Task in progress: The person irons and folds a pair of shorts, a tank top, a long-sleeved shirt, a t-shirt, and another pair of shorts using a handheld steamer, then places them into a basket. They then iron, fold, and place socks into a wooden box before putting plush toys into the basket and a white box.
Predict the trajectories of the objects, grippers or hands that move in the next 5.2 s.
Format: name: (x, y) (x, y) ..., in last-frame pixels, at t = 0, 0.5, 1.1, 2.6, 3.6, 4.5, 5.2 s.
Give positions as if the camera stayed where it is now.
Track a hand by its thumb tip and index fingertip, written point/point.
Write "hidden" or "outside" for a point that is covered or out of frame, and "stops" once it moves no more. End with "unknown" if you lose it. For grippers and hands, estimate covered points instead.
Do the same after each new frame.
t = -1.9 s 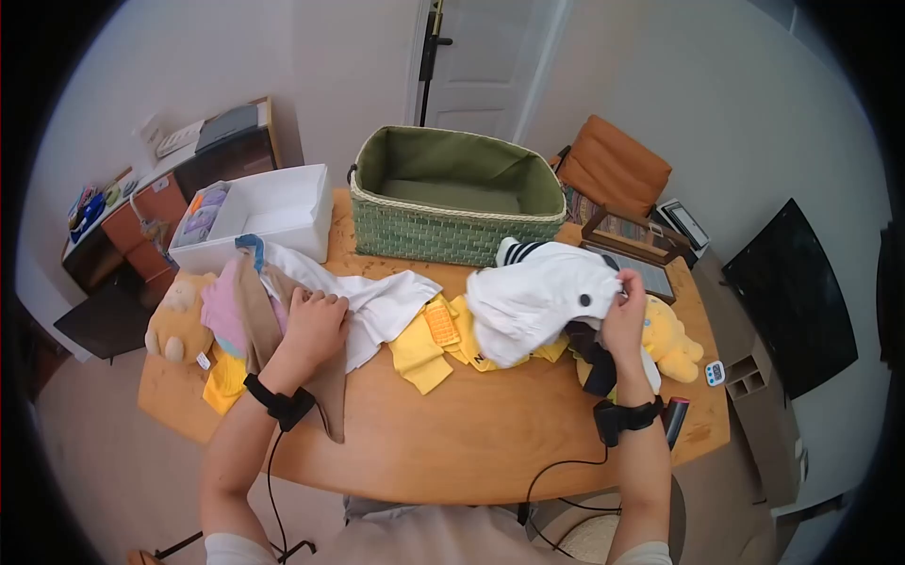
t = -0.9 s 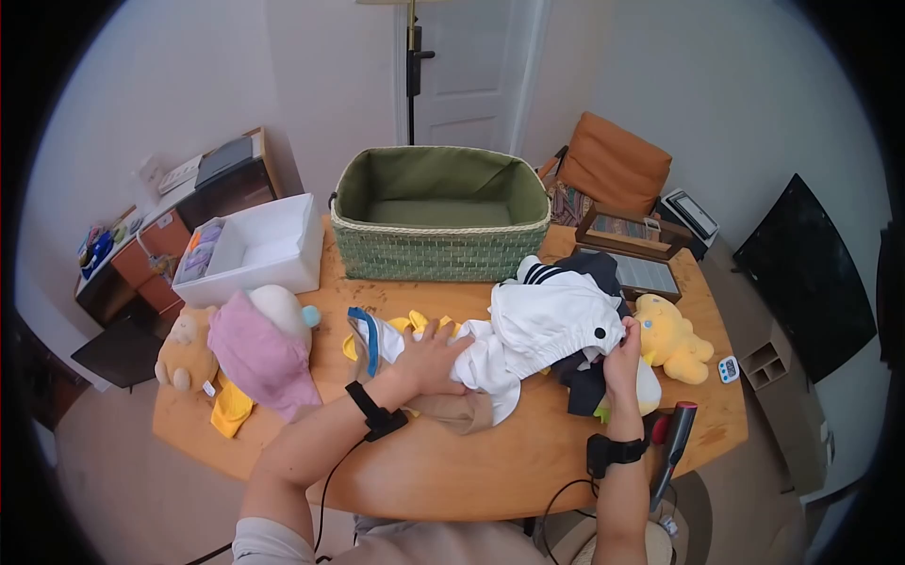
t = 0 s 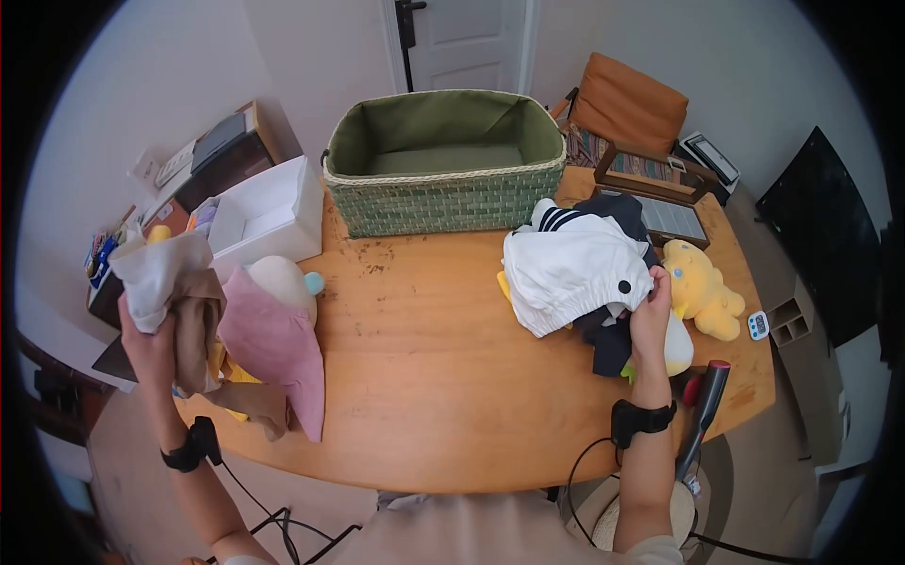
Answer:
white shorts with dark stripes: (571, 271) (567, 272) (456, 328) (384, 344) (391, 349) (375, 350) (470, 411)
bunch of white, tan and yellow clothes: (191, 322) (227, 345) (219, 356) stops
bunch of dark and gray clothes: (614, 297) (614, 297) (600, 286) (562, 282) (693, 187) (645, 288) (645, 288)
left hand: (165, 314)/(142, 282) (218, 335)/(186, 305) (418, 377)/(428, 349) (327, 324)/(355, 319) (341, 328)/(366, 326) (332, 354)/(330, 318) (272, 486)/(282, 470)
right hand: (635, 279)/(642, 271) (626, 285)/(635, 275) (517, 388)/(509, 334) (543, 334)/(537, 256) (722, 205)/(730, 152) (478, 399)/(476, 352) (525, 391)/(507, 381)

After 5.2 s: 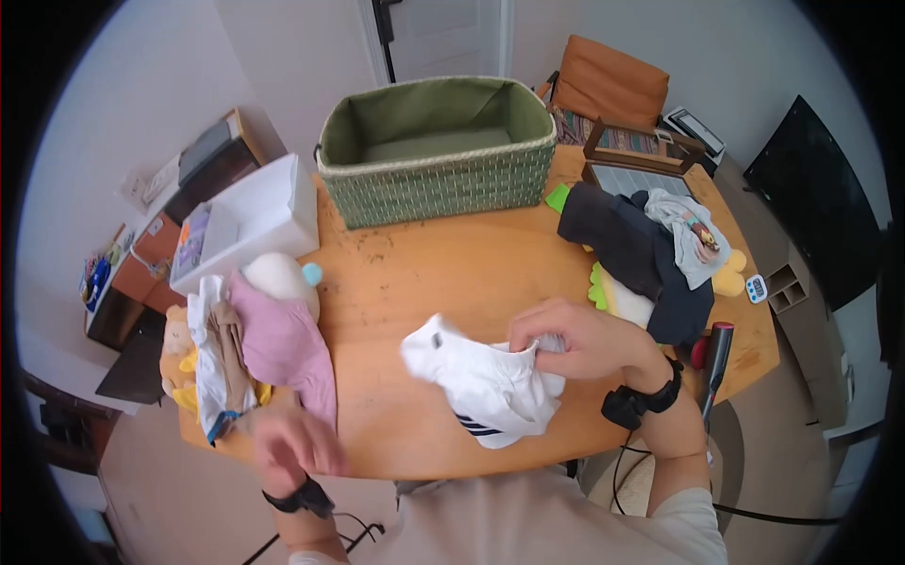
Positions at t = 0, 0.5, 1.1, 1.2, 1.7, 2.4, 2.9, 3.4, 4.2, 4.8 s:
white shorts with dark stripes: (489, 384) (538, 385) (573, 367) (585, 363) (534, 363) (494, 341) (488, 338) (483, 337) (480, 334) (477, 323)
left hand: (294, 483)/(302, 464) (428, 433)/(430, 415) (446, 395)/(473, 374) (470, 389)/(487, 363) (429, 390)/(418, 373) (424, 330)/(428, 281) (384, 400)/(391, 384) (321, 380)/(328, 358) (387, 336)/(384, 323) (391, 343)/(386, 334)
right hand: (542, 358)/(524, 350) (597, 328)/(596, 333) (645, 294)/(641, 300) (651, 287)/(648, 295) (670, 319)/(631, 324) (557, 317)/(557, 277) (540, 436)/(522, 421) (568, 408)/(561, 377) (542, 311)/(547, 288) (531, 329)/(528, 297)

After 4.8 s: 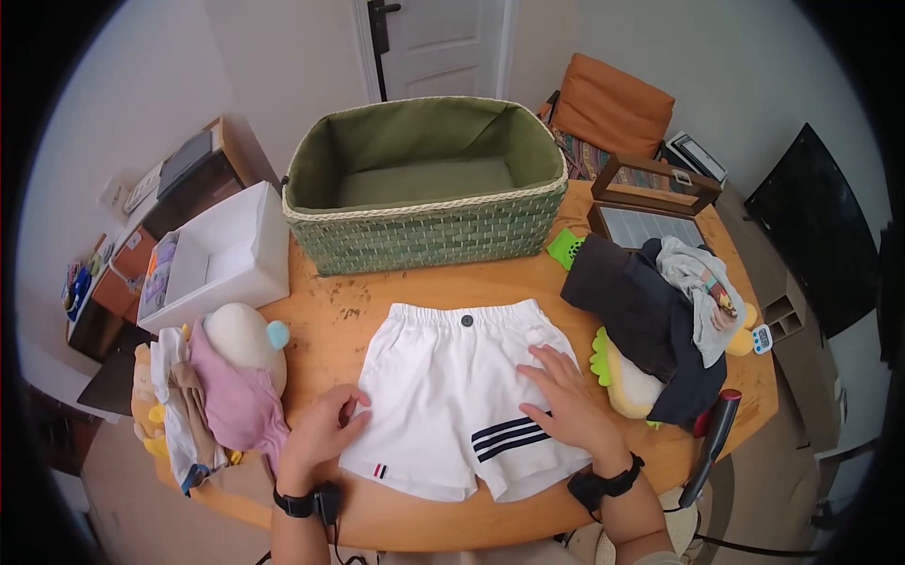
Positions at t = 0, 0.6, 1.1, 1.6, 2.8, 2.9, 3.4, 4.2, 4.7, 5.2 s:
white shorts with dark stripes: (464, 395) (464, 395) (469, 400) (471, 400) (451, 388) (450, 385) (437, 404) (430, 396) stops
left hand: (366, 419)/(361, 408) (368, 420)/(363, 409) (453, 495)/(452, 481) (420, 488)/(416, 479) (354, 386)/(334, 378) (345, 412)/(323, 408) (371, 436)/(359, 435) (443, 482)/(430, 481) stops
right hand: (525, 407)/(523, 372) (525, 408)/(523, 374) (498, 497)/(485, 481) (511, 478)/(519, 472) (498, 489)/(511, 481) (498, 473)/(510, 466) (492, 486)/(506, 477) (511, 476)/(507, 466) (719, 430)/(707, 455) (733, 430)/(744, 422)

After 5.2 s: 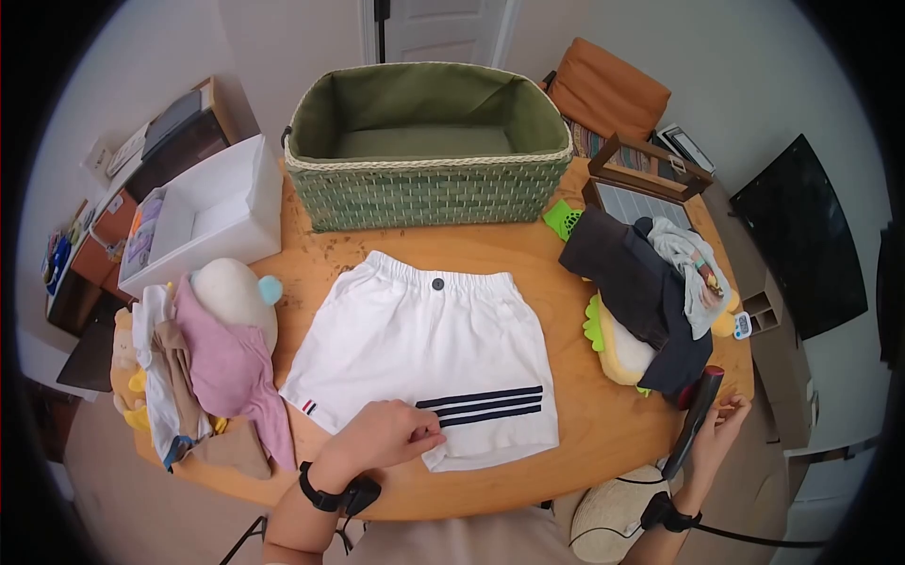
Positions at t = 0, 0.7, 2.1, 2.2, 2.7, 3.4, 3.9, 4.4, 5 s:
gray and red handheld steamer: (697, 408) (699, 406) (737, 417) (731, 419) (765, 402) (513, 388) (513, 359) (483, 329) (495, 275)
left hand: (441, 440)/(428, 440) (440, 440)/(429, 439) (441, 439)/(428, 438) (441, 440)/(428, 439) (441, 438)/(427, 439) (399, 407)/(387, 412) (433, 440)/(425, 422) (431, 444)/(441, 412) (432, 443)/(441, 410)
right hand: (717, 404)/(728, 397) (703, 405)/(716, 408) (720, 434)/(726, 423) (716, 448)/(716, 427) (772, 473)/(760, 417) (521, 454)/(526, 402) (516, 415)/(518, 379) (478, 376)/(484, 345) (485, 310)/(494, 292)

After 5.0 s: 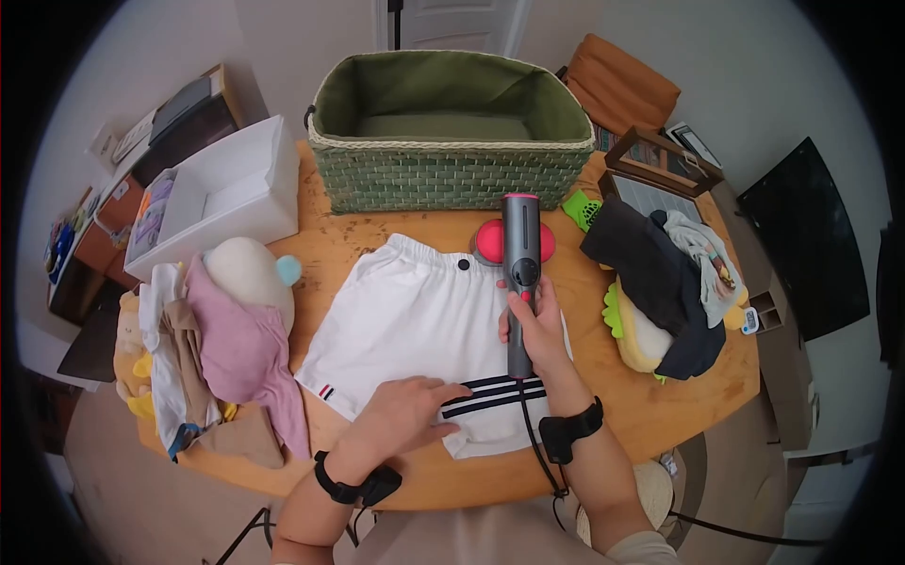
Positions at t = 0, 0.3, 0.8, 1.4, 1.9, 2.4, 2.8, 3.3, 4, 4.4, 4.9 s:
white shorts with dark stripes: (440, 339) (440, 339) (440, 339) (440, 339) (440, 339) (440, 339) (440, 339) (441, 344) (495, 347) stops
gray and red handheld steamer: (520, 258) (541, 272) (533, 310) (585, 424) (511, 417) (519, 476) (621, 445) (694, 446) (668, 417) (507, 309) (453, 261)
left hand: (456, 428)/(464, 394) (456, 420)/(458, 391) (450, 420)/(446, 400) (446, 412)/(445, 401) (417, 394)/(402, 394) (417, 389)/(406, 383) (453, 396)/(446, 391) (564, 357)/(562, 362) (473, 374)/(458, 359) (426, 419)/(402, 397) (416, 408)/(392, 392)
right hand: (511, 293)/(519, 276) (534, 311)/(541, 288) (536, 354)/(540, 322) (602, 473)/(598, 432) (528, 470)/(526, 425) (553, 518)/(541, 473) (661, 503)/(624, 446) (706, 498)/(670, 458) (675, 482)/(663, 427) (515, 360)/(517, 325) (454, 303)/(467, 278)

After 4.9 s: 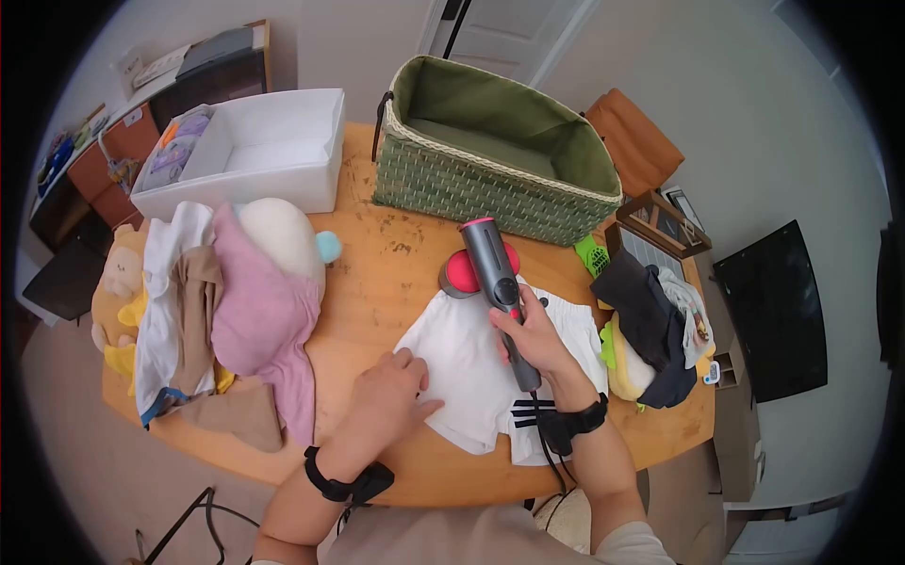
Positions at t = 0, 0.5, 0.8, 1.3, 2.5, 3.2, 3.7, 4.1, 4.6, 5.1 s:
white shorts with dark stripes: (498, 370) (498, 370) (498, 370) (498, 370) (498, 370) (498, 370) (498, 370) (496, 361) (526, 371) (532, 380)
gray and red handheld steamer: (492, 275) (504, 374) (436, 340) (491, 379) (681, 450) (673, 436) (680, 408) stops
left hand: (435, 405)/(416, 387) (379, 363)/(365, 363) (364, 341)/(354, 340) (386, 353)/(381, 352) (393, 365)/(379, 366) (393, 366)/(379, 366) (394, 354)/(379, 356) (388, 320)/(401, 316) (599, 425)/(587, 409) (525, 467)/(540, 443)
right hand: (489, 313)/(498, 292) (519, 422)/(514, 388) (452, 390)/(449, 354) (503, 432)/(502, 393) (673, 471)/(674, 464) (677, 456)/(670, 437) (676, 414)/(672, 426) (610, 438)/(620, 433) (576, 449)/(588, 441) (571, 461)/(577, 448)

